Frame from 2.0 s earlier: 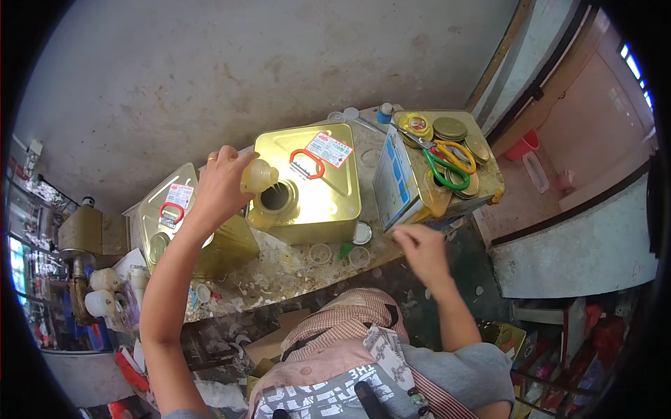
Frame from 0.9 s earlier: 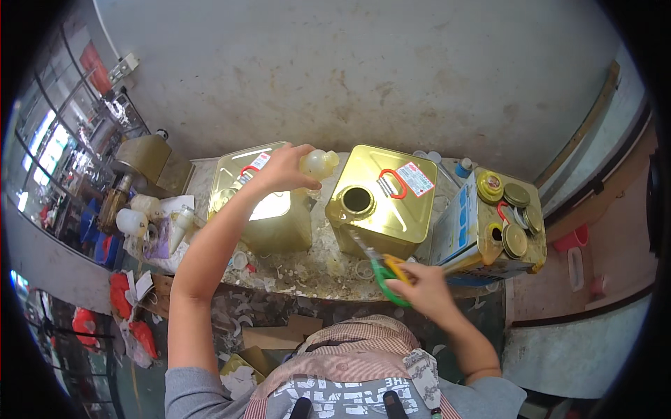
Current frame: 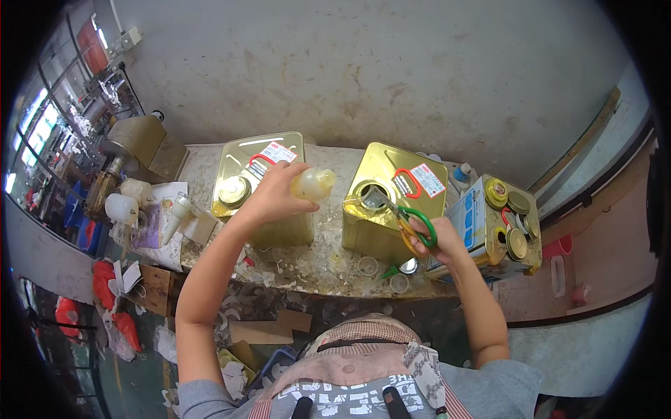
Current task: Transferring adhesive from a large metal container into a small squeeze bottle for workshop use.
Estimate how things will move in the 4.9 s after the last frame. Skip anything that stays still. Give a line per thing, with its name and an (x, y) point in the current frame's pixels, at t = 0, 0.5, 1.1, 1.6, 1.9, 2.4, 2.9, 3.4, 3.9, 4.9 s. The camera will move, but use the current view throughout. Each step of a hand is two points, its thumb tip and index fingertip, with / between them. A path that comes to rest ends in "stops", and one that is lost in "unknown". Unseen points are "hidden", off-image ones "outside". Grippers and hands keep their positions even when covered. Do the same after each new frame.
small translucent squeeze bottle: (311, 184) (311, 188) (309, 178) (351, 160) (363, 170) (355, 169) (357, 171) (336, 174) (318, 177) (274, 277)
scissors with green and yellow handles: (407, 220) (427, 231) (359, 234) (380, 233) (399, 243) (397, 248) (389, 214) (404, 205) (412, 238) (529, 245)
left hand: (313, 208)/(308, 168) (315, 214)/(307, 172) (317, 201)/(306, 161) (346, 183)/(349, 144) (351, 189)/(363, 153) (349, 190)/(354, 154) (354, 193)/(353, 158) (349, 181)/(327, 160) (314, 159)/(327, 173) (274, 276)/(269, 264)
right hand: (412, 219)/(409, 232) (434, 226)/(424, 237) (362, 241)/(371, 253) (380, 238)/(385, 258) (408, 236)/(395, 250) (402, 255)/(406, 270) (393, 224)/(409, 223) (407, 213)/(423, 219) (416, 236)/(427, 255) (534, 259)/(538, 245)

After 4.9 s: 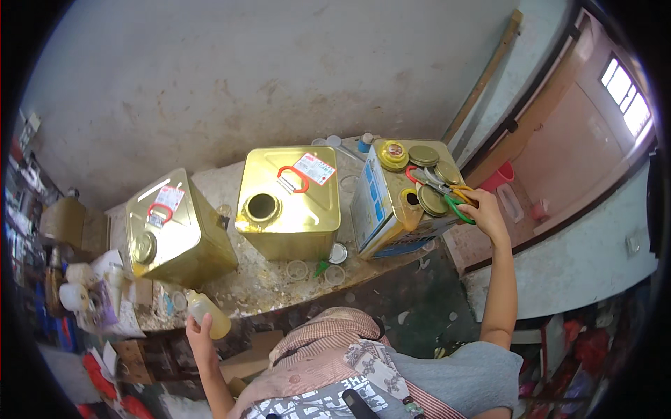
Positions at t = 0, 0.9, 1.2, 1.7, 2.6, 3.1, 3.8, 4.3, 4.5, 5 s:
small translucent squeeze bottle: (209, 315) (214, 362) (191, 333) (204, 318) (239, 313) (266, 317) (276, 319) (276, 310) stops
large open gold metal can with red handle: (289, 198) (298, 199) (302, 200) (265, 193) (273, 203) (264, 243) (253, 274) (268, 245) (267, 248) (266, 263)
left hand: (207, 314)/(200, 304) (214, 361)/(206, 358) (196, 332)/(181, 334) (210, 317)/(194, 318) (250, 316)/(227, 307) (280, 321)/(258, 310) (289, 324)/(266, 311) (289, 316)/(268, 301) stops
right hand: (463, 207)/(463, 192) (326, 143)/(327, 141) (325, 145)/(323, 149) (276, 130)/(277, 130) (265, 137)/(264, 138) (262, 166)/(261, 162) (246, 195)/(244, 187) (270, 159)/(270, 155) (272, 163)/(271, 158) (274, 174)/(272, 168)

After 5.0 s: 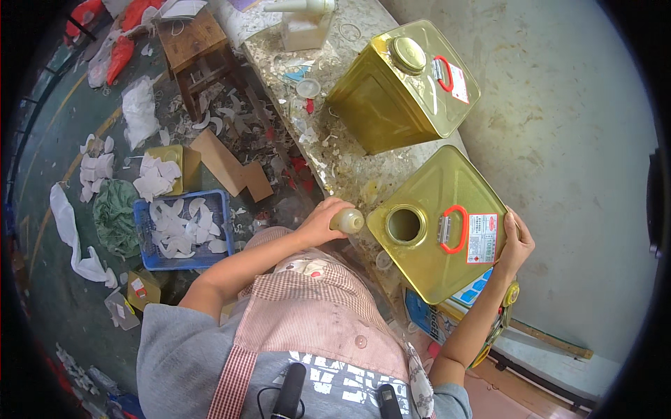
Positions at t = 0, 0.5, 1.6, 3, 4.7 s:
small translucent squeeze bottle: (347, 221) (343, 222) (333, 216) (343, 220) (343, 217)
left hand: (346, 237)/(352, 208) (342, 238)/(349, 209) (335, 233)/(336, 203) (342, 234)/(347, 207) (345, 234)/(347, 206)

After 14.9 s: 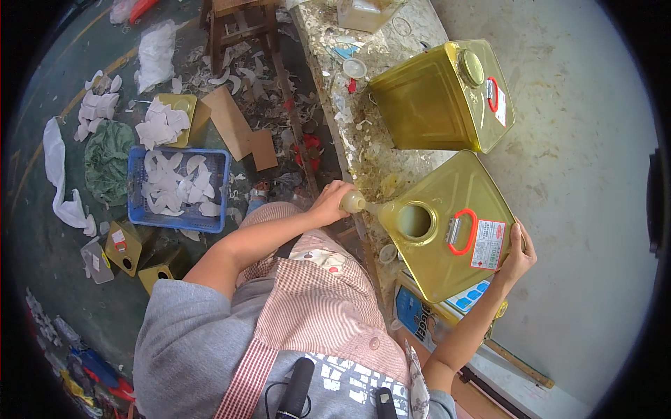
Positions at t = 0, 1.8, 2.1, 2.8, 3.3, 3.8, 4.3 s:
small translucent squeeze bottle: (352, 201) (354, 202) (351, 200) (519, 203) (476, 180) (370, 194) (379, 200)
large open gold metal can with red handle: (448, 226) (455, 229) (455, 228) (472, 222) (473, 217) (469, 219) (466, 221)
left hand: (348, 215)/(355, 191) (350, 215)/(357, 192) (348, 213)/(355, 191) (501, 216)/(525, 194) (463, 204)/(484, 171) (364, 207)/(375, 182) (369, 212)/(380, 189)

